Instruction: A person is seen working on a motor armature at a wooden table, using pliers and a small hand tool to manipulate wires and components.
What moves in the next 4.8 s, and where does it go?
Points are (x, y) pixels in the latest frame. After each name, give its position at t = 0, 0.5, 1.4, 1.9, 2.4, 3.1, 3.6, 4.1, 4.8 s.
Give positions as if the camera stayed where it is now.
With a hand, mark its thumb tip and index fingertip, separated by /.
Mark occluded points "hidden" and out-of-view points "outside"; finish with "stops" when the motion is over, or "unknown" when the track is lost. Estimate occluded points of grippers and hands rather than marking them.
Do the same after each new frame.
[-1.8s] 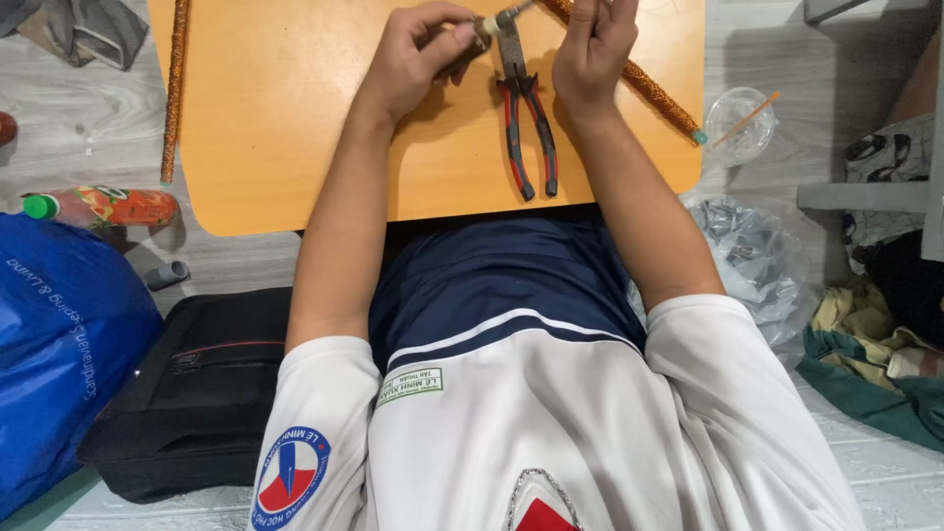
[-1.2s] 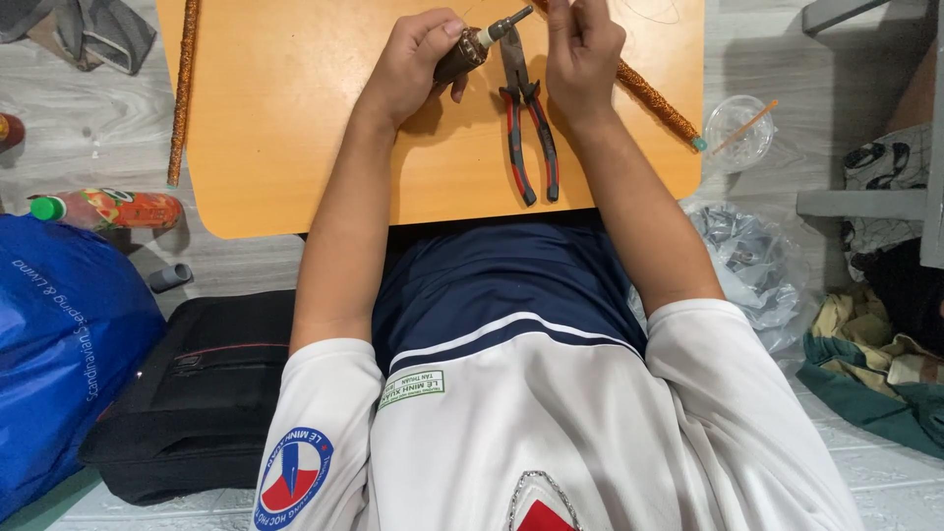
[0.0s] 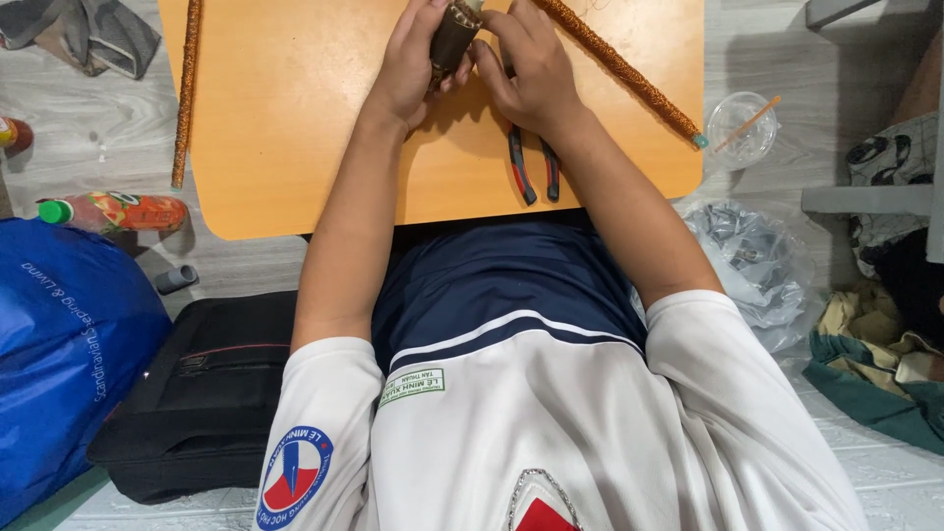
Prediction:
motor armature: (453, 38) (461, 32) (433, 22) (443, 33) (455, 45) (463, 11) (462, 47) (460, 41) (467, 41)
left hand: (448, 2)/(462, 23) (464, 15)/outside outside (435, 2)/(463, 21) (455, 13)/outside (478, 22)/outside (452, 6)/outside outside/(482, 5) (464, 9)/(482, 1)
right hand: (476, 43)/(478, 23) (490, 29)/(485, 24) (550, 5)/(547, 28) (539, 4)/(544, 38) (533, 7)/(542, 41) (512, 23)/(503, 32) (520, 12)/(514, 11) (506, 23)/(497, 21) (507, 24)/(494, 19)

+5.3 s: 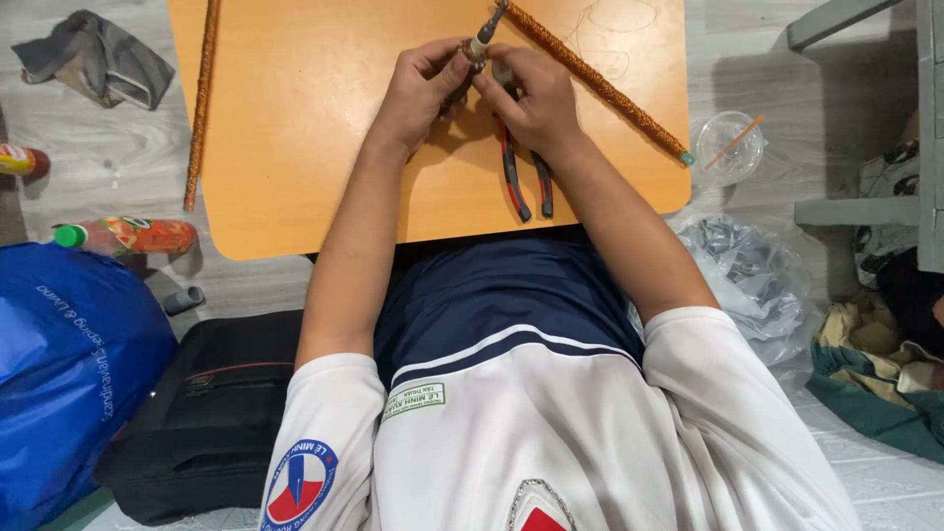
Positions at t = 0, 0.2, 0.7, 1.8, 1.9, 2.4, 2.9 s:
left hand: (469, 56)/(487, 45) (471, 57)/(486, 41) (465, 55)/(469, 47) (456, 48)/(461, 54) (454, 53)/(460, 53) (450, 45)/(468, 57) (459, 64)/(468, 54)

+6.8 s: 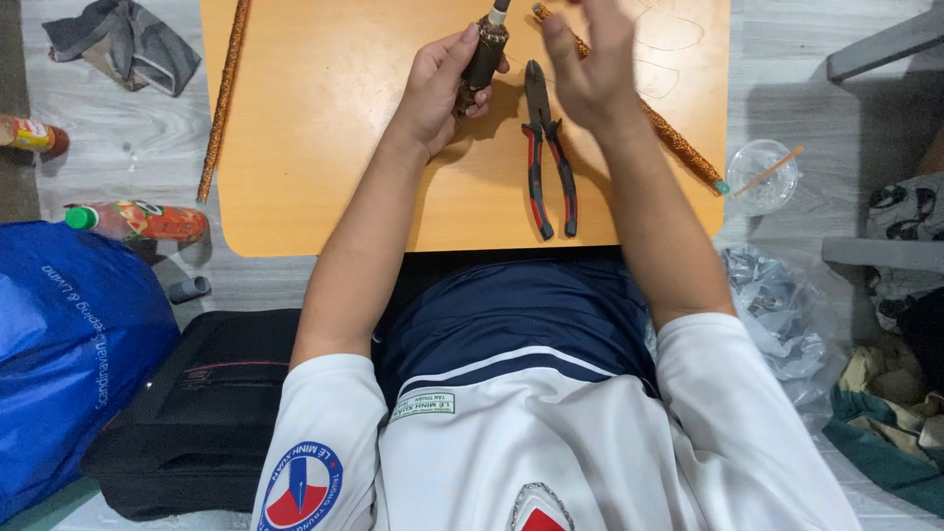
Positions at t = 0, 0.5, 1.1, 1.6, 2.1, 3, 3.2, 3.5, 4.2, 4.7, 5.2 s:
motor armature: (484, 56) (481, 50) (483, 62) (494, 72) (501, 93) stops
left hand: (475, 31)/(498, 51) (477, 26)/(495, 39) (506, 71)/(493, 45) (506, 87)/(506, 49) (517, 110)/(516, 72) (516, 109)/(512, 77) (514, 108)/(517, 70) (514, 106)/(512, 61) (519, 108)/(515, 75) (516, 109)/(510, 77) (510, 113)/(506, 81)
right hand: (541, 34)/(527, 10) (530, 48)/(528, 50) (525, 62)/(516, 63) (530, 67)/(517, 71) (521, 68)/(514, 73) (522, 58)/(523, 67) stops

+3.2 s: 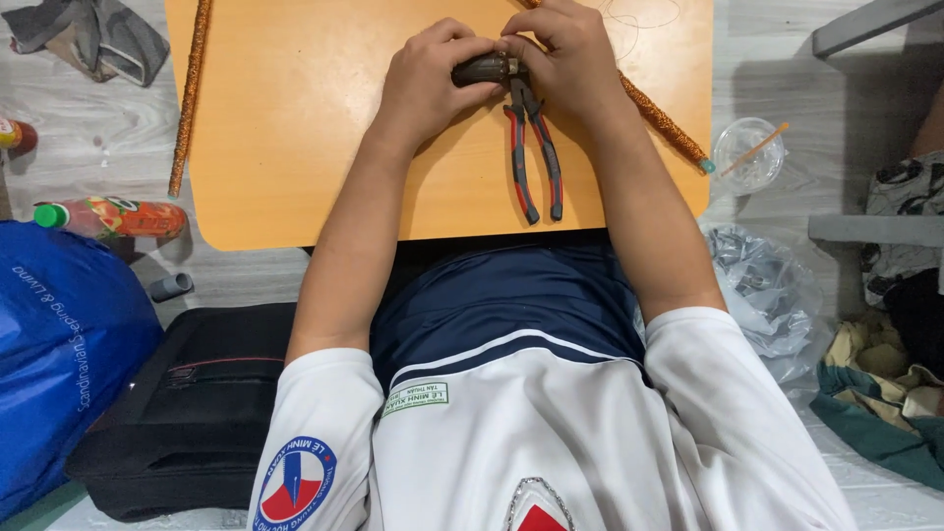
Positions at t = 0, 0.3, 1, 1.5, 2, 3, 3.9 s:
motor armature: (482, 69) (484, 66) (481, 68) (484, 70) (482, 73) (485, 75) (467, 23)
left hand: (497, 87)/(499, 47) (497, 85)/(493, 37) (502, 87)/(497, 52) (499, 88)/(492, 55) (493, 92)/(487, 59) (497, 89)/(495, 52) (491, 34)/(491, 14)

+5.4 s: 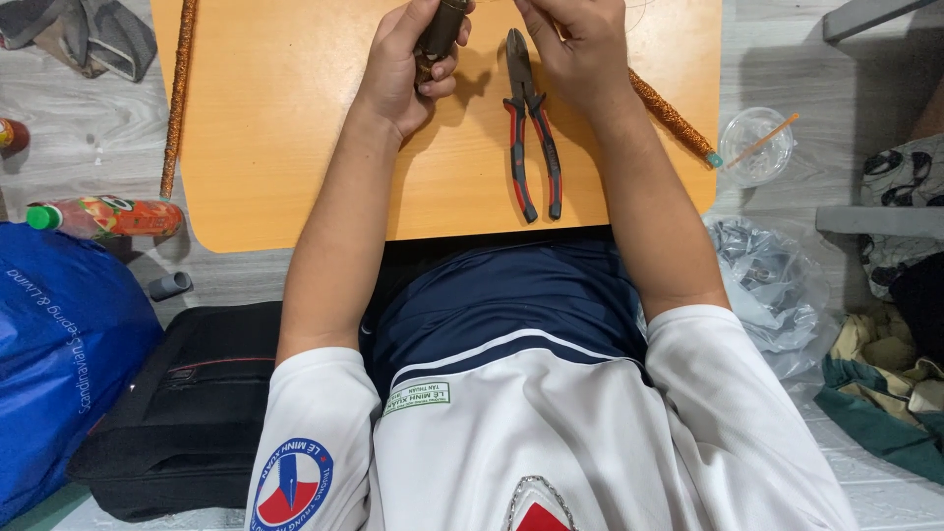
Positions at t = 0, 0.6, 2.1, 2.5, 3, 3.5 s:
motor armature: (441, 30) (442, 28) (464, 23) (467, 24) (461, 31) (457, 17)
left hand: outside/(469, 10) outside/(450, 17) (483, 35)/outside (483, 39)/(476, 5) (482, 38)/(472, 8) (479, 24)/(465, 1)
right hand: outside/(521, 16) (510, 4)/(503, 6) (490, 28)/(490, 31) (492, 29)/(488, 35) (495, 40)/(492, 44) (499, 28)/(495, 33)

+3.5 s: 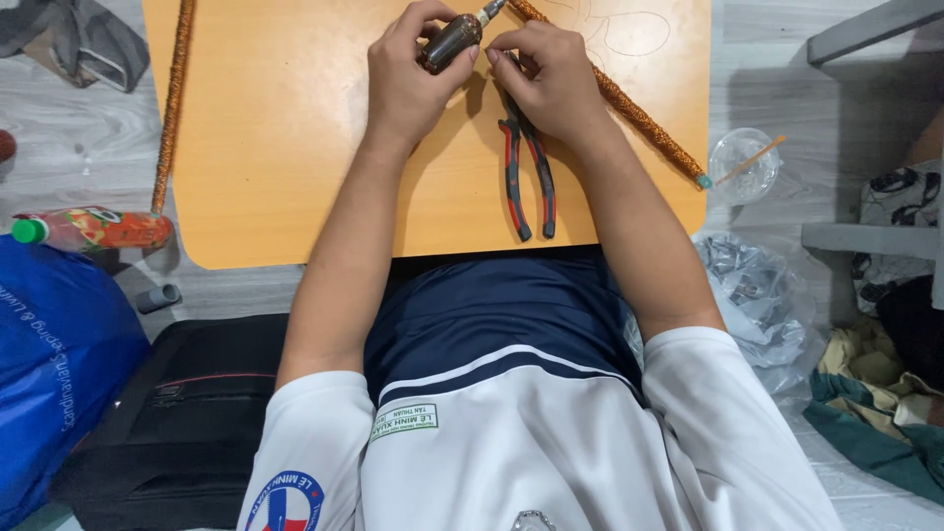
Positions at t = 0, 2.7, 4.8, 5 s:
left hand: (473, 49)/(460, 26) (457, 29)/(455, 21) stops

